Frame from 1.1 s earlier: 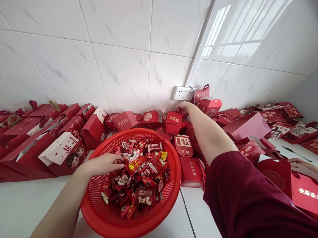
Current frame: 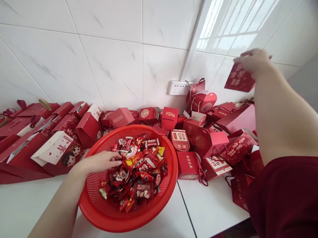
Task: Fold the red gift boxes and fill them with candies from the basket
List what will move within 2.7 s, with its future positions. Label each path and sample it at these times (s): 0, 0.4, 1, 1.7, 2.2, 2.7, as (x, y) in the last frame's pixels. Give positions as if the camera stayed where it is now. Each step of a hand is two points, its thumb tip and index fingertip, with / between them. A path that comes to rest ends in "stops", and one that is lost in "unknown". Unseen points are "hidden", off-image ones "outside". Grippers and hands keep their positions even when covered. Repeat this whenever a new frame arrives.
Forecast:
red gift box with gold rope handle: (204, 102) (204, 102) (202, 103) (138, 110) stops
red gift box with white label and red handle: (195, 122) (195, 122) (195, 122) (195, 122) (185, 104) (170, 78)
right hand: (231, 63)/(237, 61) (213, 94)/(214, 93) (210, 97)/(206, 97) unknown

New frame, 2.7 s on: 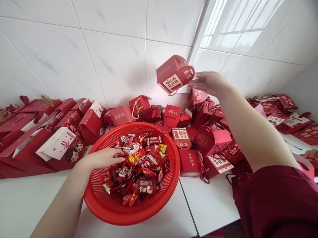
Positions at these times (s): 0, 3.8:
red gift box with white label and red handle: (173, 75) (166, 109)
plain red gift box: (201, 116) (200, 123)
left hand: (126, 159)/(125, 156) outside
right hand: (195, 78)/(192, 79) (210, 116)/(201, 111)

